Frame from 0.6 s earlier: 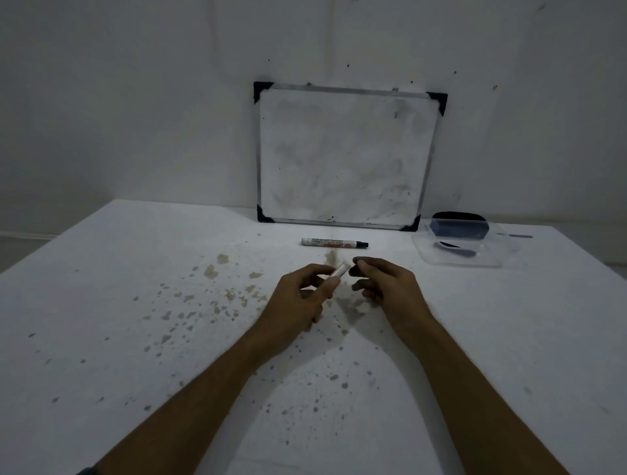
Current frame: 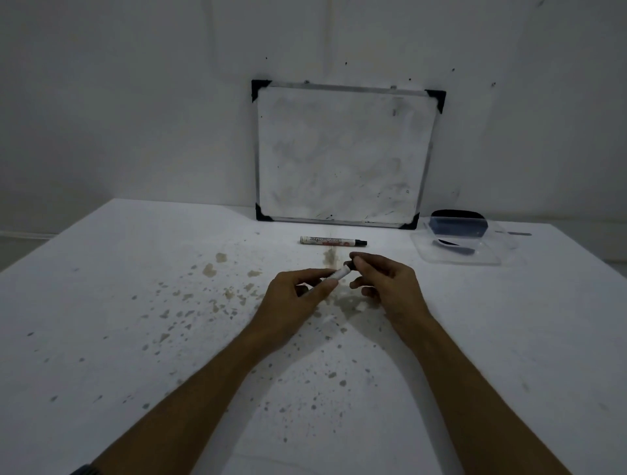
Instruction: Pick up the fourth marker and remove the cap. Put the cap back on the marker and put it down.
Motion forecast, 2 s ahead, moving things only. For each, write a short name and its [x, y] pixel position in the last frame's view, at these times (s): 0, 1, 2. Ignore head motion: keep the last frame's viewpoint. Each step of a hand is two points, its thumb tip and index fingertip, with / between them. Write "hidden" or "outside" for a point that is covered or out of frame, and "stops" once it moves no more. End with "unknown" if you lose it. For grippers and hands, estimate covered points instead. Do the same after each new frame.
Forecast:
white marker with black ends: [327, 280] [305, 270] [322, 249]
small black marker cap: [350, 264] [293, 229] [299, 246]
left hand: [334, 276]/[337, 267] [299, 245]/[312, 248] [301, 283]/[280, 258]
right hand: [358, 259]/[352, 253] [340, 253]/[342, 246] [329, 246]/[331, 240]

